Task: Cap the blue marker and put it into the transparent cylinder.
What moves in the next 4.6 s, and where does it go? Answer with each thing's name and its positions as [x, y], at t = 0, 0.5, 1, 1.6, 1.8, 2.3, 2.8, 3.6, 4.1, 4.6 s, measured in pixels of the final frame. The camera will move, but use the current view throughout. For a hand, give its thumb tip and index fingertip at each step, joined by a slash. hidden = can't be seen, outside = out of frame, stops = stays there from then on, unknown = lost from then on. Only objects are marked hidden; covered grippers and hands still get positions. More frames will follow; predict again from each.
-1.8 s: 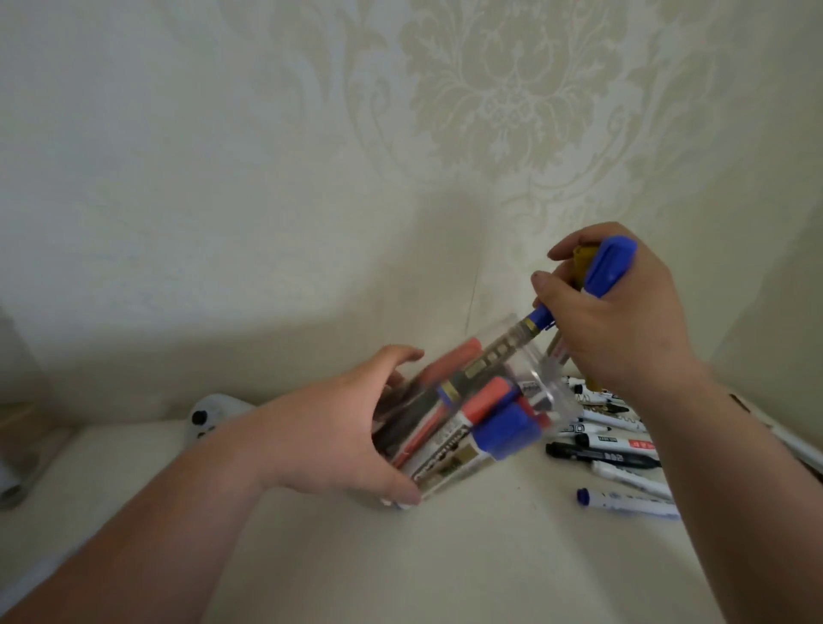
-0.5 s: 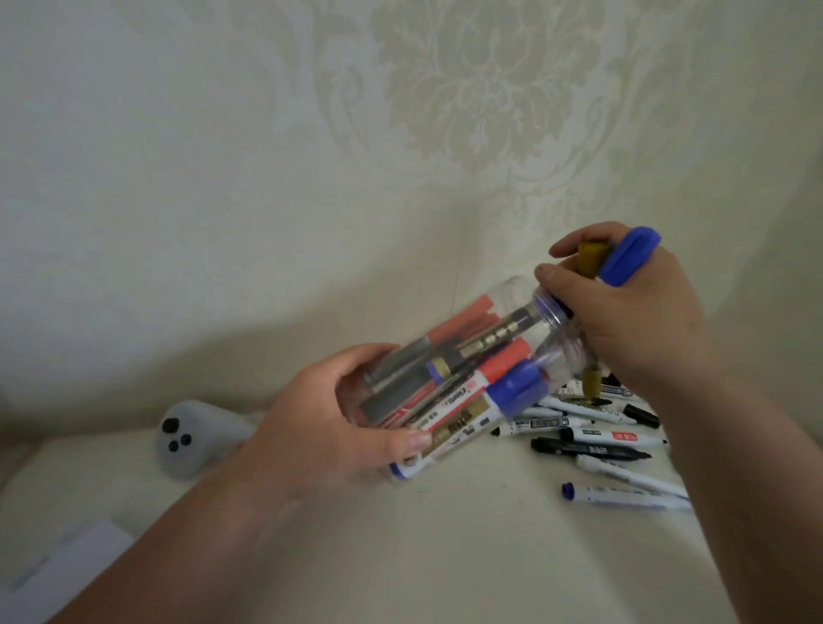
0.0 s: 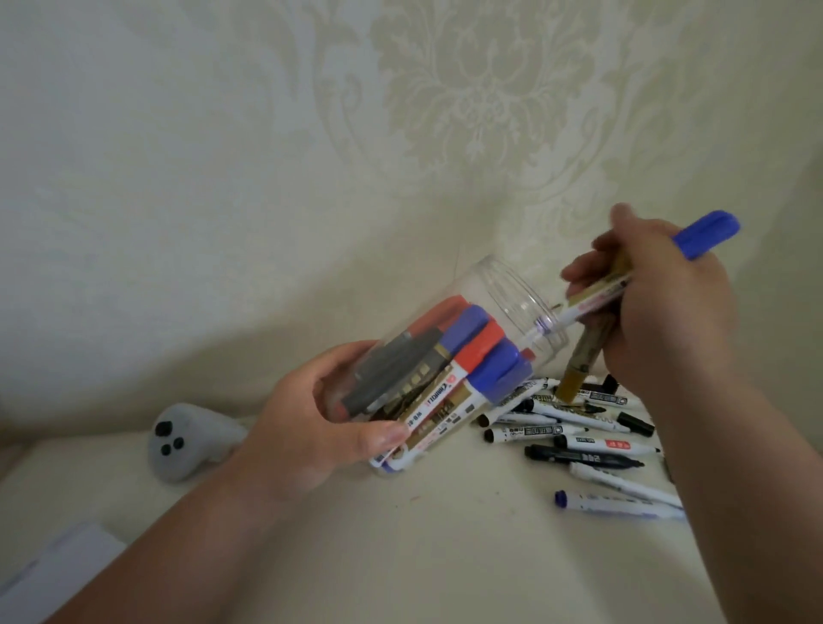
transparent plastic jar: [444, 367] [457, 372] [468, 380] [457, 377] [463, 378] [474, 389] [466, 392] [485, 408] [473, 393] [461, 385]
black marker with blue cap: [433, 360] [449, 397] [465, 408] [455, 385] [457, 402] [472, 414] [456, 407] [478, 440] [466, 415] [468, 409]
white marker with blue cap: [630, 277] [542, 275] [443, 364] [420, 355] [427, 360] [439, 373] [425, 366] [453, 394] [443, 366] [444, 366]
yellow marker: [593, 335] [598, 351] [626, 392] [626, 315] [612, 266] [620, 289] [615, 300] [579, 330] [524, 321] hidden
left hand: [397, 442]/[397, 361] [424, 461]/[388, 351] [431, 468]/[397, 356] [419, 455]/[391, 358] [423, 465]/[396, 354] [431, 475]/[404, 354] [416, 485]/[403, 368] [440, 487]/[422, 366] [429, 475]/[412, 367] [440, 473]/[407, 360]
right hand: [617, 203]/[604, 242] [523, 199]/[524, 272] [527, 255]/[522, 278] [644, 239]/[633, 234] [697, 215]/[698, 226] [690, 241]/[713, 239] [682, 244]/[693, 243] [626, 270]/[630, 278] [583, 312]/[567, 303] [565, 295]/[516, 320]

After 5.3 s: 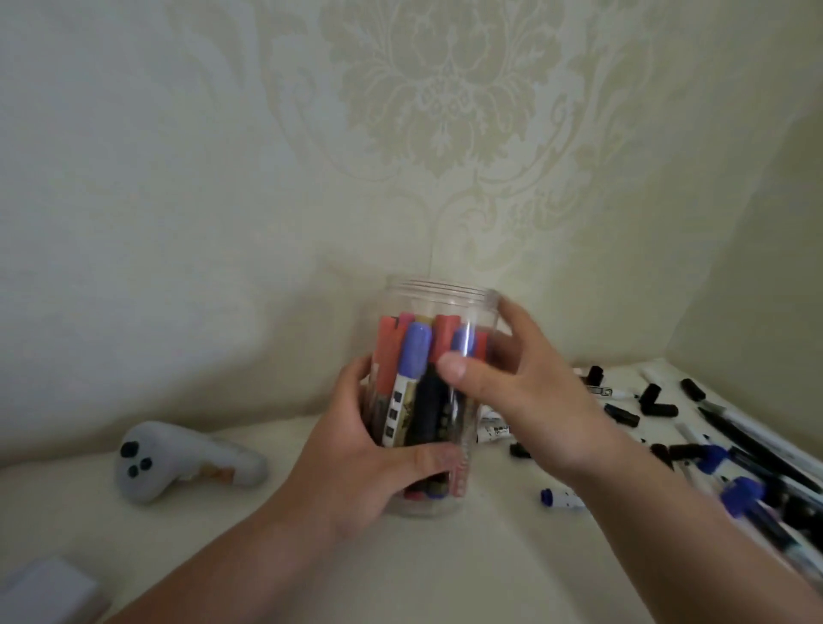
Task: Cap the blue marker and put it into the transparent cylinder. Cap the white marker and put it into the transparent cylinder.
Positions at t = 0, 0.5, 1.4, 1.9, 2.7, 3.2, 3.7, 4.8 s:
transparent plastic jar: [431, 392] [449, 384] [411, 365] stops
white marker with blue cap: [405, 386] [431, 406] [419, 405] stops
yellow marker: hidden [439, 335] [419, 352] stops
white whiteboard marker with black tip: hidden hidden hidden [539, 398] [539, 398] [541, 387] [543, 377] [667, 439]
white marker with blue tip: [566, 498] [566, 498] [566, 498] [602, 519] [622, 509] [622, 509] [611, 506] [670, 497]
left hand: [473, 475]/[412, 361] [452, 430]/[432, 348] [601, 445]/[604, 450] [678, 505]/[632, 478] [573, 445]/[600, 433] [547, 409]/[570, 378] [505, 424]/[533, 364] [660, 458]/[675, 409]
right hand: [441, 371]/[479, 284] [456, 400]/[472, 316] [682, 478]/[666, 443] [744, 486]/[776, 493] [804, 491]/outside [721, 505]/[743, 508] [650, 510]/[617, 477] [662, 476]/[664, 479]

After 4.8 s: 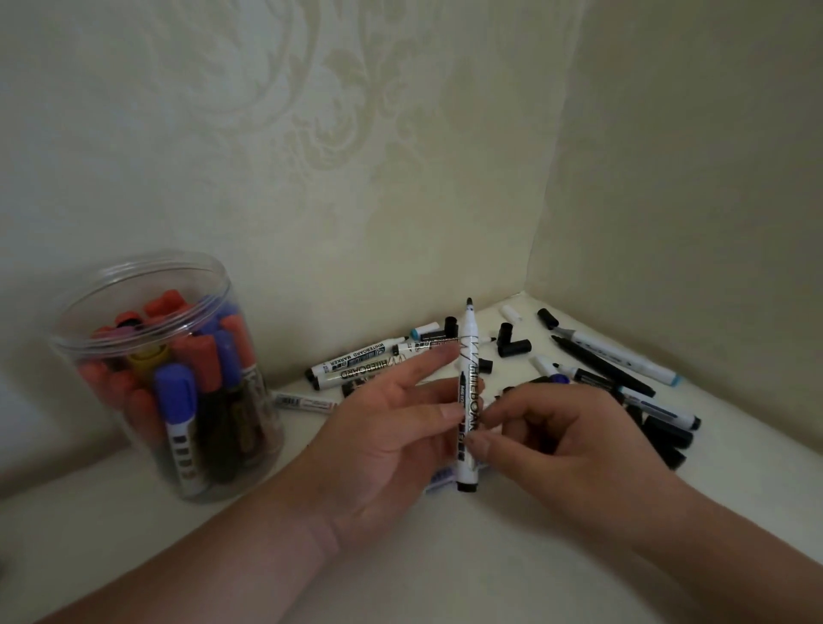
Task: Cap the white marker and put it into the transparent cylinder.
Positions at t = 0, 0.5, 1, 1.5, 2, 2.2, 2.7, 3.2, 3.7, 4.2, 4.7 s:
white whiteboard marker with black tip: [468, 396] [442, 408] [410, 380] [416, 365] [468, 388] [467, 395] [452, 400] [445, 390] [463, 403] [458, 399] [469, 409]
white whiteboard marker with black tip: [373, 368] [373, 368] [363, 369] [491, 312] [493, 407] [490, 404] [475, 407] [465, 396] [486, 415] [481, 411] [488, 416]
white whiteboard marker with black tip: [411, 386] [411, 386] [411, 386] [411, 386] [411, 386] [411, 386] [411, 386] [411, 386] [413, 377] [486, 319] [508, 436]
left hand: [471, 417]/[488, 355] [478, 424]/[461, 347] [444, 400]/[439, 370] [444, 405]/[456, 394] [481, 434]/[508, 419] [489, 445]/[510, 435] [492, 444]/[500, 448] [481, 427]/[492, 427] [497, 447]/[508, 421] [493, 441]/[500, 426] [501, 456]/[516, 434]
right hand: [468, 440]/[475, 441] [468, 338]/[476, 345] [384, 362]/[390, 354] [496, 312]/[503, 306] [488, 373]/[476, 378] [482, 368]/[464, 371] [474, 322]/[469, 331] [476, 332]/[479, 343] [437, 377]/[434, 372] [490, 311]/[492, 302] [503, 402]/[505, 409]

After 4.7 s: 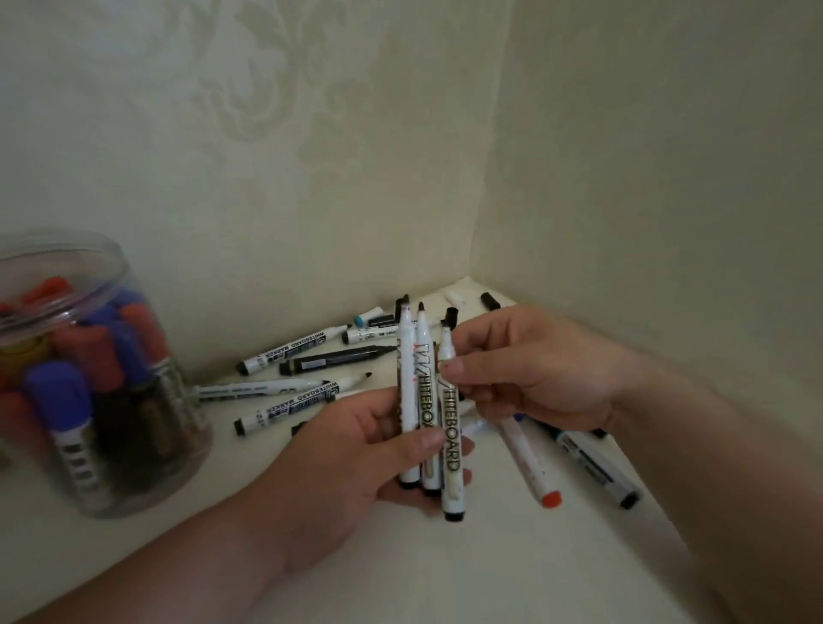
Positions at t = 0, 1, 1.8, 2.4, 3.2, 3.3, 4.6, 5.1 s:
white whiteboard marker with black tip: [408, 392] [416, 398] [408, 422] [336, 395] [338, 395] [349, 400] [379, 414] [288, 423]
white whiteboard marker with black tip: [427, 399] [432, 412] [428, 420] [356, 394] [361, 394] [373, 400] [402, 417] [312, 419]
white whiteboard marker with black tip: [450, 418] [441, 428] [442, 432] [368, 398] [386, 393] [398, 398] [429, 420] [339, 415]
white whiteboard marker with black tip: [260, 389] [260, 389] [260, 389] [267, 381] [480, 369] [466, 392] [448, 435] [358, 419]
left hand: [440, 438]/[456, 415] [454, 462]/[472, 452] [449, 455]/[464, 439] [403, 400]/[408, 399] [399, 401]/[411, 409] [408, 410]/[421, 410] [491, 490]/[459, 415] unknown
right hand: [442, 384]/[444, 391] [432, 384]/[424, 396] [414, 332]/[403, 337] [292, 373]/[290, 364] [492, 346]/[483, 325] [474, 370]/[464, 340] [568, 317]/[572, 309] [565, 352]/[580, 355]

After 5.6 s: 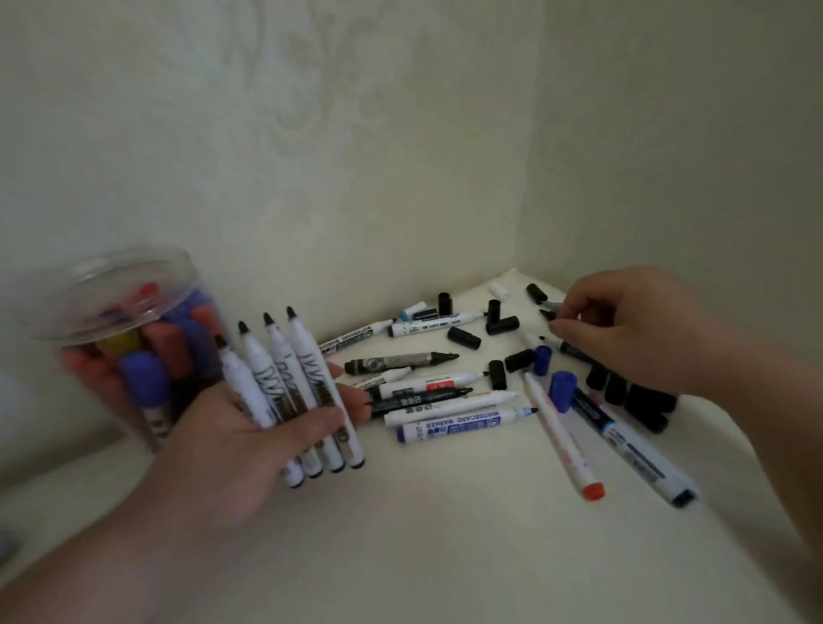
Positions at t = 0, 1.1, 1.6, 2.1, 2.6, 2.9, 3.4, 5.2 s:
white whiteboard marker with black tip: [257, 409] [262, 437] [255, 436] [266, 437] [254, 437] [264, 435] [264, 436] [242, 431]
white whiteboard marker with black tip: [279, 400] [278, 423] [269, 423] [280, 421] [270, 425] [281, 424] [280, 425] [262, 417]
white whiteboard marker with black tip: [304, 392] [297, 417] [288, 416] [299, 416] [289, 420] [300, 420] [299, 419] [283, 410]
white whiteboard marker with black tip: [325, 389] [311, 413] [299, 413] [313, 414] [300, 418] [310, 418] [309, 418] [302, 405]
dark gray marker: [401, 362] [401, 362] [401, 362] [403, 359] [405, 362] [385, 344] [359, 346] [400, 320]
white marker with small black print: [379, 380] [339, 363] [343, 401] stops
left hand: [339, 414]/[341, 384] [313, 428]/[326, 401] [314, 424]/[327, 398] [314, 430]/[326, 408] [317, 432]/[336, 405] [319, 435]/[339, 408] [323, 433]/[341, 409] [313, 428]/[327, 386]
right hand: [552, 319]/[564, 331] [391, 356]/[395, 356] [399, 349]/[402, 334] [426, 354]/[418, 345] [430, 354]/[417, 343] [412, 331]/[400, 315] [372, 318]/[357, 241] [445, 313]/[423, 275]

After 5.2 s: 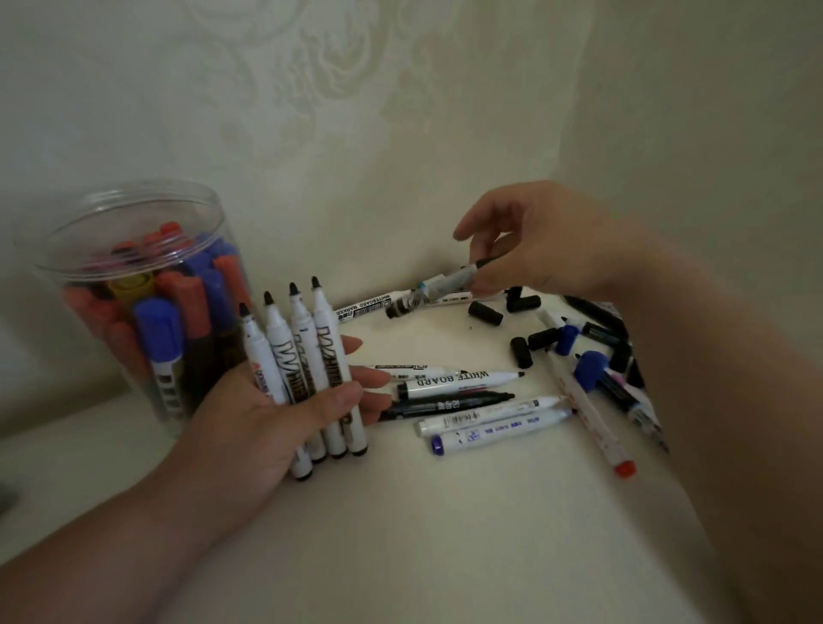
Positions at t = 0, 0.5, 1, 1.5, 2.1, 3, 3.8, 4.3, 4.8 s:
white whiteboard marker with black tip: [273, 390] [291, 400] [439, 397] [455, 366] [457, 379] [473, 382] [477, 385] [475, 382] [466, 383]
white whiteboard marker with black tip: [294, 377] [314, 391] [462, 391] [475, 360] [477, 368] [502, 375] [510, 381] [507, 376] [496, 378]
white whiteboard marker with black tip: [316, 371] [338, 387] [486, 386] [495, 358] [498, 372] [524, 373] [531, 377] [529, 371] [517, 376]
white whiteboard marker with black tip: [338, 367] [362, 387] [511, 386] [516, 360] [519, 378] [537, 388] [540, 398] [541, 391] [529, 397]
dark gray marker: [440, 286] [466, 312] stops
black marker cap: hidden hidden [666, 363] [666, 363] [639, 351] [611, 273] [614, 295] [592, 304] [574, 313]
left hand: [349, 391]/[361, 349] [388, 422]/[396, 385] [580, 451]/[540, 383] [552, 393]/[536, 350] [529, 393]/[533, 357] [547, 401]/[568, 398] [556, 411]/[566, 411] [554, 404]/[562, 406] [543, 407]/[548, 418]
right hand: [479, 283]/[459, 243] [507, 318]/[496, 330] [483, 406]/[475, 409] [661, 358]/[664, 345] [607, 367]/[620, 364] [608, 282]/[600, 269] [612, 296]/[603, 291] [593, 309]/[572, 288] [570, 348]/[558, 306]

